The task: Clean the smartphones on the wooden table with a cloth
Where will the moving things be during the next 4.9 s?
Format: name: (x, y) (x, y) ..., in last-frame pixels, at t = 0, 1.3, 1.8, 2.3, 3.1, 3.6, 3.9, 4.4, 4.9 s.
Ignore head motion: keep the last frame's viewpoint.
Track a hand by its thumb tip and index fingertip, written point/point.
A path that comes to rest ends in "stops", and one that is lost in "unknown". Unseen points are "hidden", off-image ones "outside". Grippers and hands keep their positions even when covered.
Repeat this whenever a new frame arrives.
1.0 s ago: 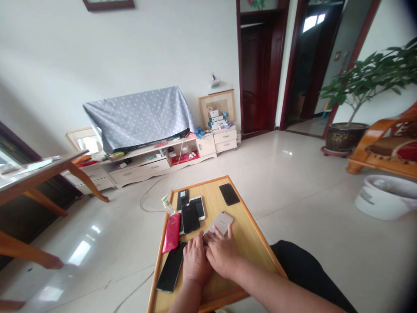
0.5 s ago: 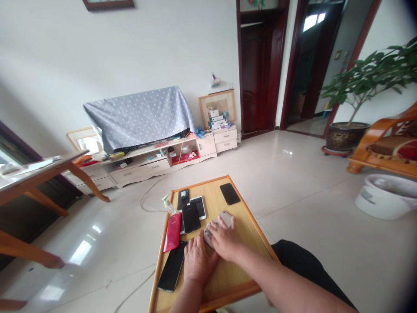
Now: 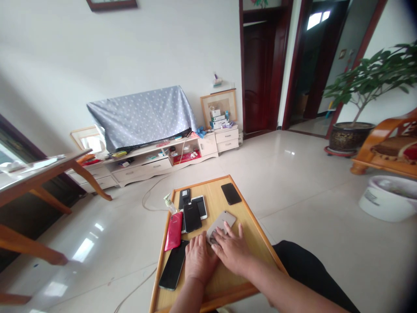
rose-gold smartphone with white front: (221, 226) (218, 229) (219, 229) (220, 229) (221, 227) (220, 229) (217, 230) (213, 235) (213, 235)
small white cleaning cloth: (213, 238) (219, 220) (220, 216) (225, 223) (222, 235) (223, 234) (221, 233) (215, 240) (214, 239)
right hand: (214, 244)/(211, 232) (216, 225)/(216, 219) (218, 217)/(217, 212) (224, 228)/(223, 220) (222, 243)/(221, 230) (222, 241)/(221, 228) (222, 240)/(220, 230) (216, 247)/(216, 236) (215, 247)/(215, 235)

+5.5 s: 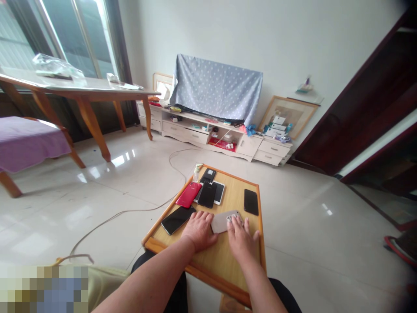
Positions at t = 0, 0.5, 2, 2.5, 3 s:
rose-gold smartphone with white front: (225, 222) (224, 222) (237, 223) (241, 216) (238, 208)
small white cleaning cloth: (231, 218) (231, 216) (256, 236) (257, 234) (261, 231)
left hand: (217, 235)/(215, 219) (217, 235)/(216, 218) (226, 235)/(224, 221) (227, 224)/(225, 224) (231, 206)/(228, 210)
right hand: (230, 223)/(232, 216) (226, 221)/(228, 214) (267, 229)/(261, 227) (267, 227)/(260, 225) (271, 225)/(264, 224)

